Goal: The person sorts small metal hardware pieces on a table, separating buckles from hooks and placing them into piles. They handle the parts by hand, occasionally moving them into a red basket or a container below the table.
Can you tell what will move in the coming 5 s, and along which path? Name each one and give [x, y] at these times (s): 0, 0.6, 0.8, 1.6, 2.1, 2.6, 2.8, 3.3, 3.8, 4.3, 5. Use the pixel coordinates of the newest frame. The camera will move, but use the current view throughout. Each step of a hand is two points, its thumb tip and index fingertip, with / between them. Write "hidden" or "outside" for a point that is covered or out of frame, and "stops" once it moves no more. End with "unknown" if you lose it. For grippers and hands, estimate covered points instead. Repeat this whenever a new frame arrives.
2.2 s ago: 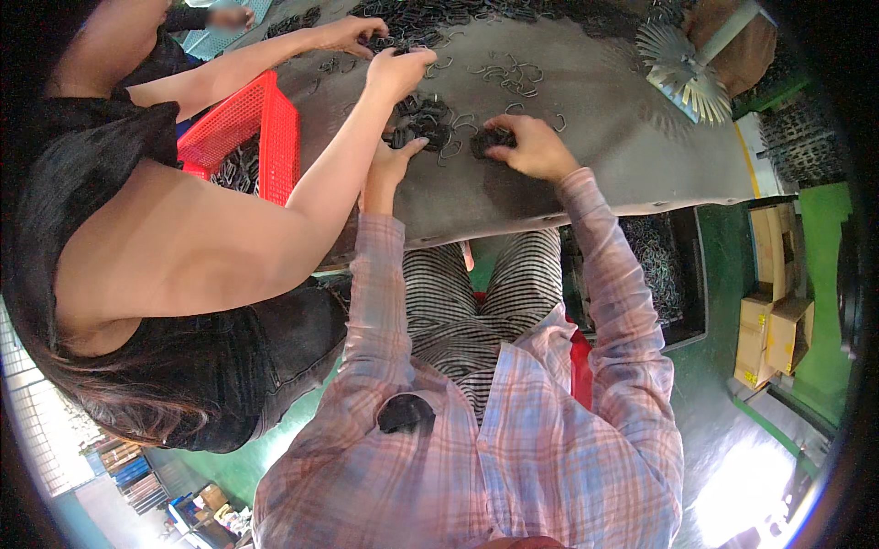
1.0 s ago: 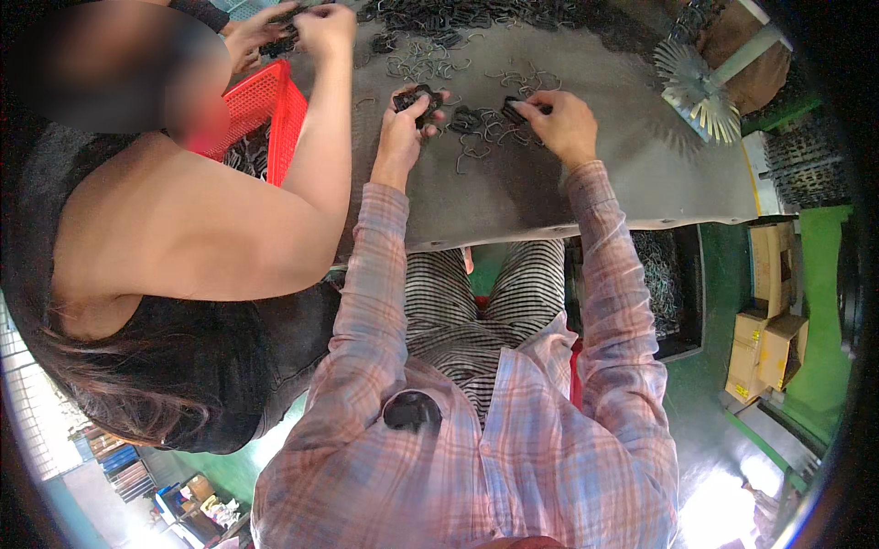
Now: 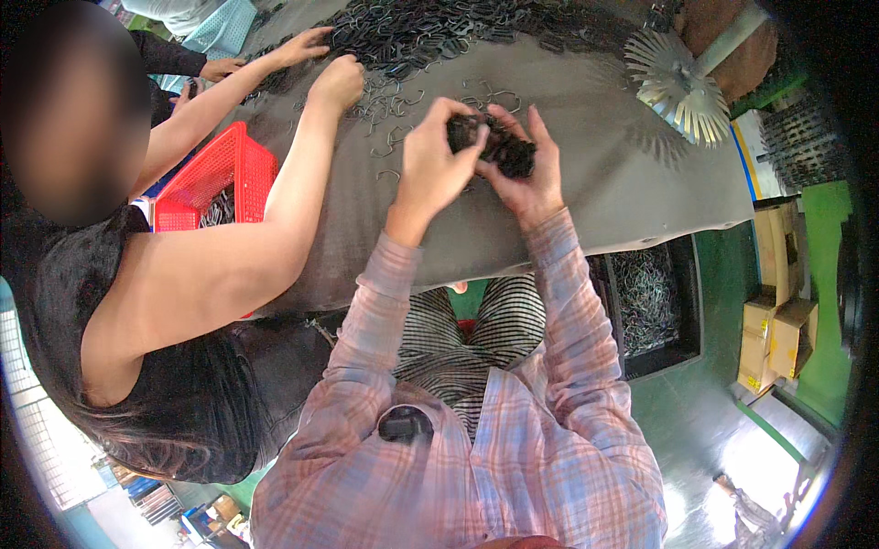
bunch of black buckles: [508, 151] [489, 155] [526, 142] [601, 153] [619, 176] [614, 176] [626, 199] [678, 307] [694, 347] [703, 367] [670, 339]
pile of metal wire hooks: [412, 117] [412, 117] [412, 117] [412, 117] [412, 117] [412, 117] [486, 126] [548, 160] [607, 116] [691, 219] hidden
single black buckle: hidden hidden hidden [458, 73] [459, 76] [380, 133] [380, 133] [380, 133] [380, 133] [380, 133] [353, 205]
left hand: [482, 134]/[467, 114] [473, 174]/[468, 143] [383, 167]/[347, 154] [445, 191]/[399, 144] [472, 86]/[452, 56] [429, 123]/[407, 102] [471, 93]/[445, 68] [515, 243]/[501, 150] [612, 146]/[618, 87] [693, 242]/[709, 219] [403, 134]/[389, 113]
right hand: [533, 111]/[499, 110] [503, 122]/[481, 113] [551, 115]/[530, 101] [622, 129]/[612, 118] [639, 150]/[628, 141] [635, 153]/[623, 145] [648, 172]/[635, 164] [701, 291]/[690, 284] [715, 334]/[708, 325] [725, 353]/[719, 345] [690, 314]/[680, 309]

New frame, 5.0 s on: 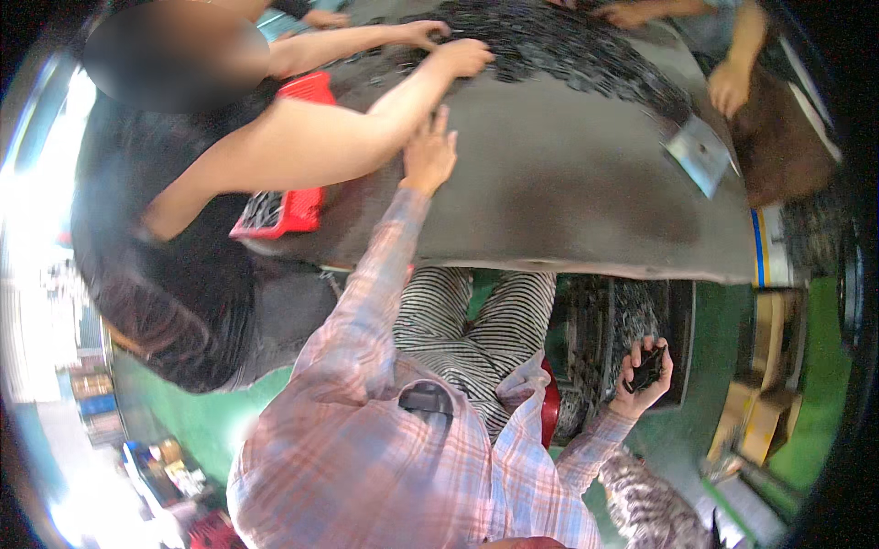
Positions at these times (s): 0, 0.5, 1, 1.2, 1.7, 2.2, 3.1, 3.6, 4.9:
bunch of black buckles: [646, 369] [424, 307] [338, 282] [309, 270] hidden hidden hidden hidden hidden
single black buckle: [402, 174] [372, 218] hidden hidden hidden hidden hidden hidden hidden
cluster of black buckles and hooks: hidden hidden hidden hidden hidden [509, 61] [527, 65] [530, 111] [546, 129]
left hand: [456, 136]/[449, 115] [385, 219]/[380, 201] [310, 213]/[299, 204] [284, 249]/[279, 224] [249, 256]/[253, 230] [368, 286]/[358, 254] [480, 233]/[466, 189] [500, 206]/[471, 158] [560, 126]/[547, 105]
right hand: [668, 350]/[660, 344] [410, 284]/[402, 293] [323, 261]/[315, 269] [285, 256]/[287, 255] [272, 228]/[271, 204] [367, 265]/[346, 244] [532, 40]/[534, 40] [578, 109]/[571, 109] [579, 124]/[600, 120]

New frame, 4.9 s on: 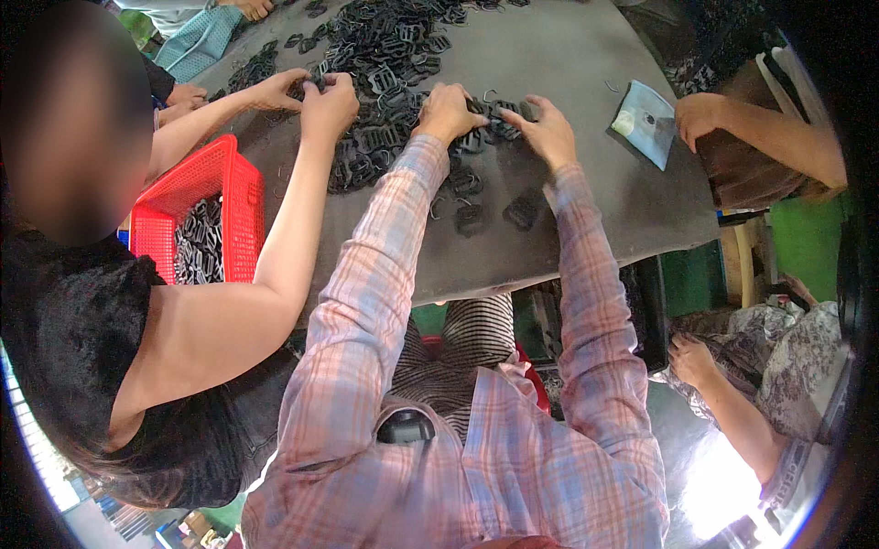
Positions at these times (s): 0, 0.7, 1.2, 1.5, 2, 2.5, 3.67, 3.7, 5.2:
stack of black buckles: [522, 117] [569, 146] [529, 142] [579, 193] [524, 213] [580, 197] [490, 149] [486, 148] [393, 271]
handful of black buckles: [467, 110] [471, 101] [441, 93] [471, 123] [475, 139] [431, 137] [418, 195] [416, 193] [282, 342]
left hand: [483, 122]/[464, 100] [487, 108]/[468, 90] [450, 75]/[447, 75] [494, 129]/[476, 108] [495, 144]/[474, 117] [428, 105]/[451, 86] [430, 207]/[407, 188] [429, 206]/[406, 189] [264, 346]/[270, 339]
right hand: [505, 117]/[527, 105] [561, 119]/[552, 115] [516, 151]/[537, 142] [592, 170]/[572, 161] [516, 222]/[540, 194] [593, 154]/[577, 161] [479, 161]/[502, 149] [480, 156]/[501, 145] [361, 255]/[368, 249]

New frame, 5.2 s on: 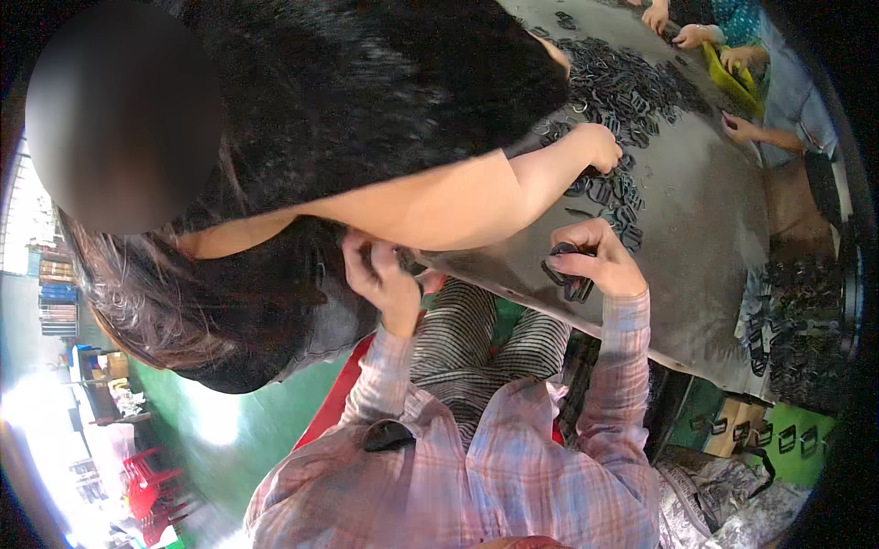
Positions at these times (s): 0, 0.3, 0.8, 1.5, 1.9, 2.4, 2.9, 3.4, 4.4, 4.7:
stack of black buckles: [569, 270] [570, 228] [641, 263] [657, 249] [664, 253] [612, 282] [611, 285] [614, 287] [634, 284] [638, 285]
handful of black buckles: hidden hidden hidden [617, 197] [639, 193] [587, 208] [547, 199] [535, 208] [524, 226] [519, 238]
left hand: [388, 256]/[396, 254] [402, 182]/[391, 172] [539, 251]/[541, 231] [621, 209]/[616, 197] [642, 193]/[641, 185] [590, 216]/[590, 201] [563, 199]/[562, 196] [557, 216]/[552, 205] [543, 226]/[538, 220] [523, 227]/[522, 225]
right hand: [555, 241]/[556, 240] [567, 221]/[568, 225] [640, 243]/[643, 248] [650, 238]/[661, 235] [659, 243]/[667, 233] [600, 291]/[621, 277] [604, 280]/[609, 275] [627, 280]/[621, 277] [644, 275]/[639, 274] [648, 276]/[644, 274]

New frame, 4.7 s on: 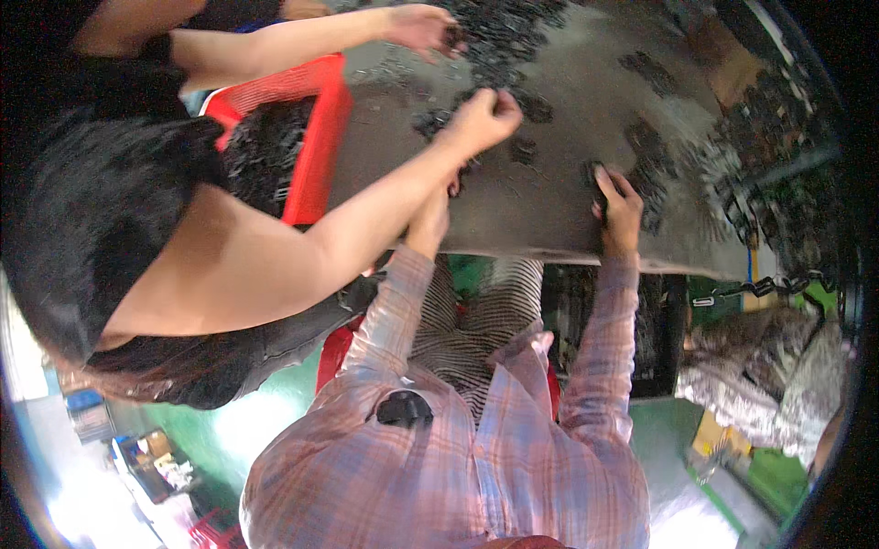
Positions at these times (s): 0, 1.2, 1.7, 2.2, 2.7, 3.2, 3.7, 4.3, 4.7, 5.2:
stack of black buckles: [596, 185] [523, 158] hidden hidden hidden hidden hidden hidden hidden hidden
handful of black buckles: hidden hidden hidden hidden [642, 207] [549, 113] [572, 113] [517, 112] [524, 112] [476, 110]
handful of black buckles: hidden hidden hidden hidden hidden hidden hidden [467, 103] [435, 102] [428, 106]
left hand: [457, 167]/[457, 166] [292, 223]/[270, 209] [416, 266]/[401, 237] [405, 275]/[402, 237] [538, 186]/[521, 140] [501, 126]/[520, 100] [428, 117]/[424, 107] [468, 105]/[461, 95] [451, 99]/[445, 91] [438, 99]/[430, 97]
right hand: [602, 172]/[600, 174] [520, 131]/[519, 128] [279, 61]/[289, 46] [357, 67]/[359, 52] [639, 201]/[649, 197] [543, 125]/[559, 104] [553, 107]/[563, 91] [500, 122]/[516, 104] [521, 115]/[533, 108] [467, 130]/[485, 110]

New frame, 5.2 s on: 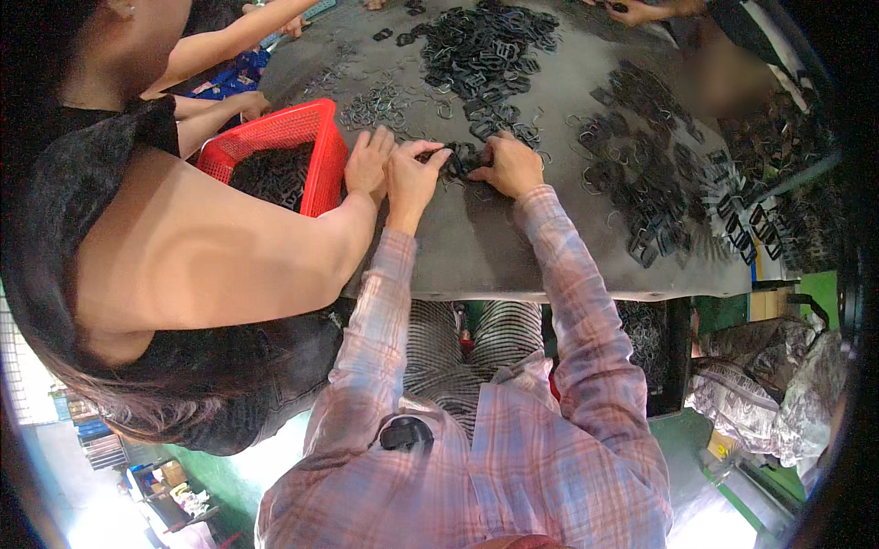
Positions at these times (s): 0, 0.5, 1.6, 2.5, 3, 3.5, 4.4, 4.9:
handful of black buckles: [481, 156] [551, 163] [510, 145] [514, 140] [524, 146] [527, 144] hidden hidden
handful of black buckles: [437, 158] [437, 166] [483, 194] [484, 139] [457, 157] [511, 167] hidden hidden
left hand: [446, 151]/[437, 148] [449, 156]/[447, 148] [501, 202]/[478, 190] [495, 150]/[480, 134] [476, 150]/[471, 142] [518, 179]/[506, 156] [280, 173]/[243, 155] [374, 298]/[298, 232]
right hand: [474, 177]/[489, 155] [538, 145]/[533, 137] [505, 132]/[510, 132] [511, 153]/[520, 132] [517, 156]/[530, 141] [528, 148]/[535, 147] [281, 154]/[279, 123] [577, 171]/[580, 153]

